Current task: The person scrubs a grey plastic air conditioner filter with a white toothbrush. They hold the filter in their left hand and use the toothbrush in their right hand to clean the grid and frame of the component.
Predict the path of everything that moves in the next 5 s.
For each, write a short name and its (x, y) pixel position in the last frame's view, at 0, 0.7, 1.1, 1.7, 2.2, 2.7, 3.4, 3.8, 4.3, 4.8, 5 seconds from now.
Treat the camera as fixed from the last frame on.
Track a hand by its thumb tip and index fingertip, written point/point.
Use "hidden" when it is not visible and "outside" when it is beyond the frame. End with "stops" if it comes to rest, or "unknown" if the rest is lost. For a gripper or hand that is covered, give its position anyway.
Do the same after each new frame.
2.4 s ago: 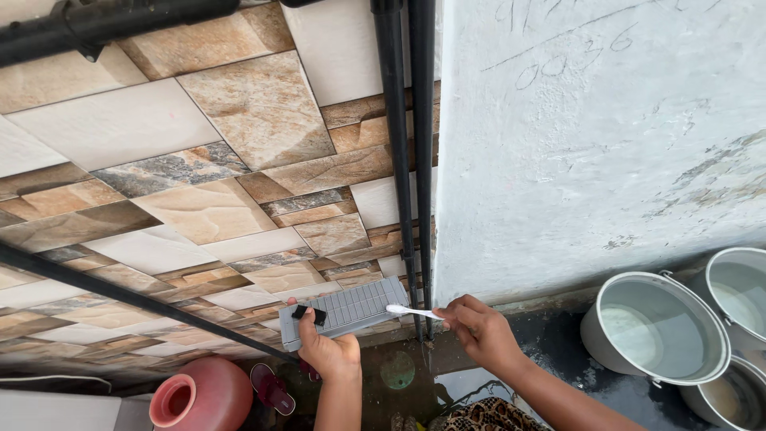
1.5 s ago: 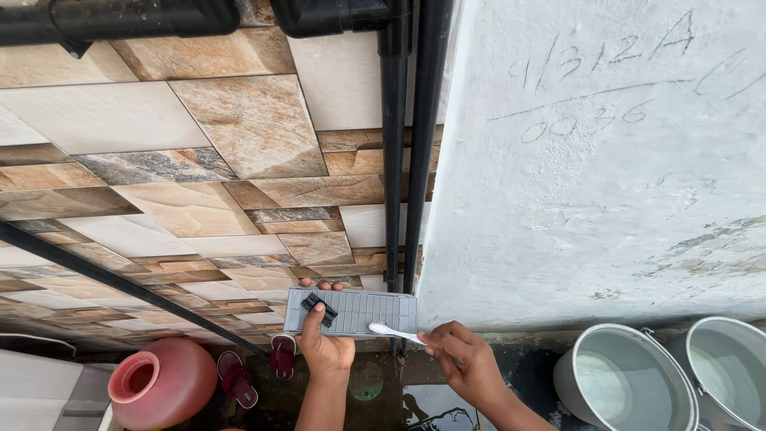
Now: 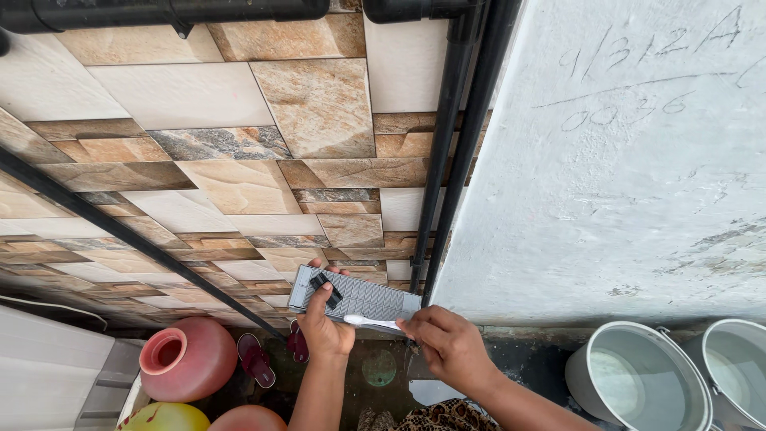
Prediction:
grey plastic filter: (356, 302) (360, 312) (356, 310) (360, 324) (367, 326) (373, 326) (376, 332) (382, 347) (389, 347) (389, 344) (379, 341)
white toothbrush: (383, 323) (393, 314) (379, 330) (391, 317) (384, 330) (389, 332) (396, 332) (403, 336) (402, 329) (409, 315) (406, 334)
small black plastic clip: (326, 290) (330, 295) (328, 297) (330, 306) (341, 309) (346, 308) (349, 317) (361, 332) (373, 335) (378, 329) (370, 322)
left hand: (331, 286)/(319, 261) (334, 293)/(327, 267) (332, 293)/(324, 268) (331, 303)/(328, 275) (340, 310)/(341, 281) (341, 308)/(345, 283) (345, 312)/(351, 288) (370, 331)/(355, 294) (382, 337)/(366, 292) (389, 340)/(369, 291) (380, 337)/(360, 290)
right hand: (426, 331)/(402, 317) (424, 326)/(408, 313) (414, 341)/(393, 329) (422, 336)/(403, 321) (413, 349)/(398, 331) (422, 352)/(404, 333) (427, 350)/(409, 330) (431, 350)/(414, 331) (430, 341)/(414, 326) (440, 333)/(422, 318) (438, 341)/(417, 328)

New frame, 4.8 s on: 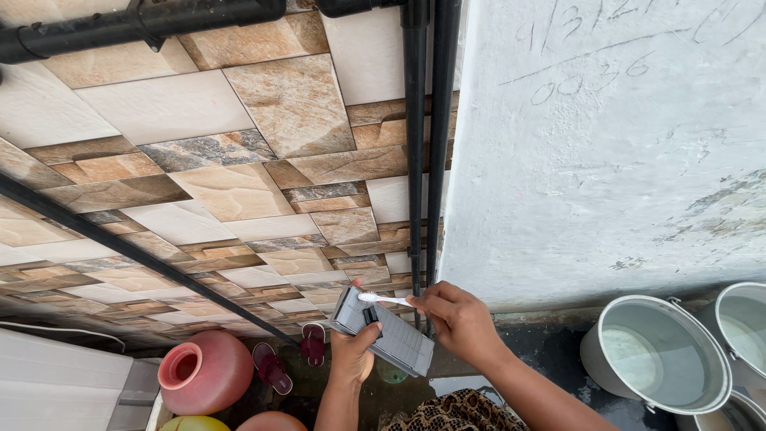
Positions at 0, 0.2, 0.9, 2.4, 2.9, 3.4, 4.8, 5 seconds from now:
grey plastic filter: (383, 332) (373, 330) (351, 318) (356, 319) (357, 317) (358, 328) (365, 324) (365, 324)
white toothbrush: (397, 300) (395, 319) (392, 305) (403, 318) (402, 320) (405, 311) (400, 313) (407, 314)
left hand: (382, 328)/(360, 283) (374, 326)/(352, 283) (366, 317)/(342, 279) (371, 325)/(357, 290) (380, 326)/(360, 289) (372, 319)/(347, 284) (386, 316)/(354, 282) (385, 318)/(355, 282)
right hand: (429, 315)/(410, 302) (428, 323)/(405, 312) (422, 316)/(404, 306) (435, 329)/(411, 315) (437, 327)/(413, 314) (435, 317)/(415, 309) stops

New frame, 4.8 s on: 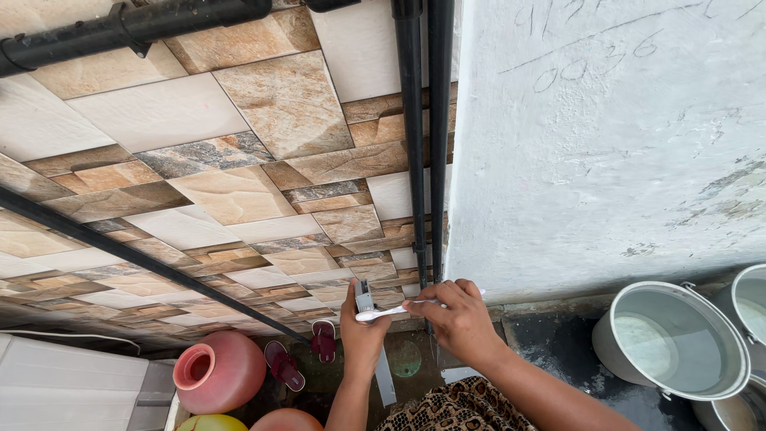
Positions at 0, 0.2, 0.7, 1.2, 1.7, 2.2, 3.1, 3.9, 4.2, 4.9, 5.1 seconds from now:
grey plastic filter: (369, 321) (368, 320) (374, 315) (370, 316) (374, 344) (376, 339) (386, 347) (377, 342) (378, 343) (385, 339) (383, 338)
white toothbrush: (401, 309) (408, 309) (403, 295) (404, 304) (415, 300) (392, 319) (354, 303) (395, 305) (396, 303) (397, 304) (414, 299)
small black plastic clip: hidden hidden hidden hidden (369, 314) (348, 316) (355, 320) (353, 317) (351, 313) (352, 306) (355, 305)
left hand: (388, 312)/(356, 279) (388, 314)/(357, 279) (390, 319)/(364, 280) (389, 319)/(364, 278) (376, 319)/(357, 283) (347, 310)/(344, 278) (330, 326)/(350, 295) (352, 317)/(347, 290) (350, 317)/(348, 291) (354, 311)/(355, 292) (353, 309)/(354, 291)
right hand: (433, 312)/(410, 304) (439, 313)/(415, 305) (437, 304)/(410, 292) (438, 313)/(411, 301) (444, 307)/(421, 296) (412, 325)/(400, 311) (372, 314)/(359, 306) (414, 312)/(385, 296) (414, 308)/(389, 295) (421, 312)/(393, 297) (431, 304)/(409, 291)

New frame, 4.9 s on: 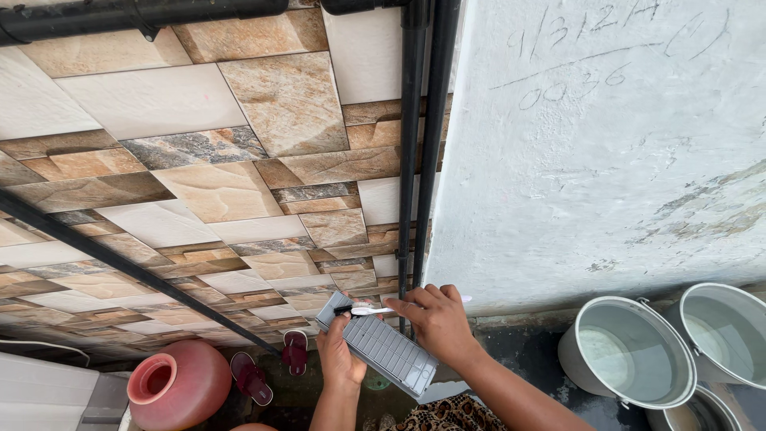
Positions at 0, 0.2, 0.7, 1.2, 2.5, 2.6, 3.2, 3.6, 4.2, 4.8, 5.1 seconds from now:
grey plastic filter: (377, 344) (376, 343) (384, 342) (388, 345) (390, 340) (392, 341) (380, 333) (393, 332) (373, 323) (377, 318) (376, 315)
white toothbrush: (391, 309) (408, 304) (398, 308) (402, 309) (392, 300) (405, 302) (423, 296) (393, 278) (455, 296) (430, 349) (435, 323)
small black plastic clip: (345, 310) (348, 309) (356, 308) (360, 310) (372, 310) (372, 312) (357, 303) (370, 298) (430, 302) (415, 311) (417, 304)
left hand: (347, 315)/(348, 296) (346, 313)/(347, 295) (359, 316)/(355, 295) (366, 319)/(362, 296) (369, 317)/(363, 285) (369, 317)/(366, 285) (359, 311)/(353, 282) (370, 305)/(365, 283) (312, 300)/(342, 276) (350, 302)/(370, 302) (365, 306)/(376, 307)
right hand: (415, 317)/(389, 301) (425, 309)/(404, 296) (421, 315)/(394, 300) (423, 316)/(396, 302) (417, 311)/(389, 292) (425, 309)/(401, 292) (434, 301)/(416, 287) (386, 299)/(391, 291) (446, 310)/(437, 311) (427, 348)/(417, 318) (418, 338)/(417, 316)

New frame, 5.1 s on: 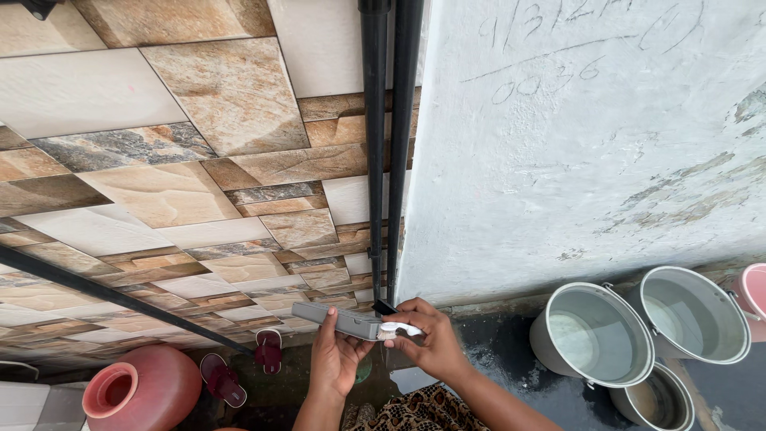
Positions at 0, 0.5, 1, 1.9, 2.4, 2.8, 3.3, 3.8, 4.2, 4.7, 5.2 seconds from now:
grey plastic filter: (342, 321) (336, 314) (343, 314) (372, 326) (380, 330) (385, 334) (356, 315) (351, 302) (348, 313) (320, 340) (330, 364)
white toothbrush: (403, 327) (390, 324) (414, 298) (423, 310) (404, 312) (380, 312) (462, 269) (468, 293) (458, 308) (462, 279) (422, 293)
small black plastic clip: (384, 308) (384, 295) (389, 296) (398, 298) (388, 295) (379, 293) (435, 242) (438, 259) (439, 270) (441, 282) (389, 307)
left hand: (331, 312)/(344, 310) (326, 306)/(332, 307) (371, 343)/(310, 304) (379, 348)/(366, 294) (385, 341)/(370, 289) (379, 353)/(365, 302) (306, 345)/(288, 297) (277, 333)/(262, 287) (341, 325)/(329, 286) (378, 331)/(342, 294) (389, 339)/(348, 312)
right hand: (386, 343)/(384, 320) (390, 328)/(385, 300) (405, 310)/(401, 318) (404, 332)/(397, 317) (388, 343)/(384, 308) (390, 354)/(384, 305) (450, 298)/(436, 261) (464, 281)/(464, 288) (447, 295)/(453, 304) (449, 294)/(442, 288) (403, 316)/(402, 302)

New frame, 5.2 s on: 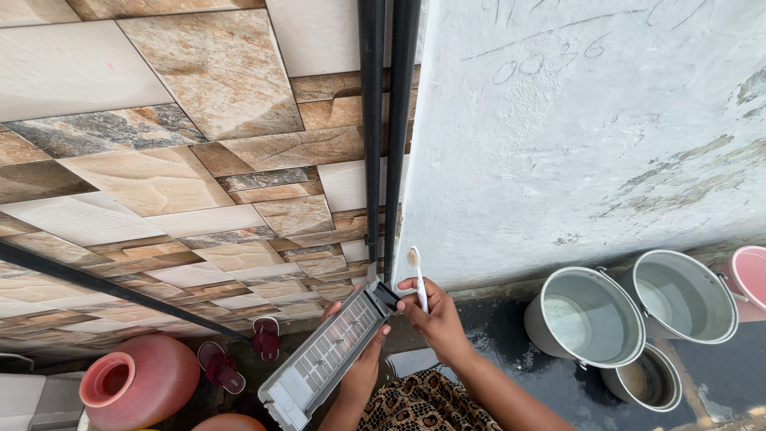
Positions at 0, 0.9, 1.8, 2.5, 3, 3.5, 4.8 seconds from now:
grey plastic filter: (328, 353) (341, 353) (349, 354) (356, 354) stops
white toothbrush: (420, 281) (394, 281) (399, 282) (390, 286) (391, 280) (382, 298) (378, 289)
left hand: (386, 328)/(345, 301) (390, 332)/(354, 310) (396, 331)/(359, 306) (379, 315)/(359, 304) (402, 329)/(365, 306) (382, 324)/(357, 301) (392, 324)/(362, 304)
right hand: (400, 304)/(400, 290) (391, 300)/(392, 308) (390, 301)/(395, 301) (383, 305)/(393, 305) (382, 307)/(391, 308) (385, 318)/(390, 313) (383, 306)/(387, 299)

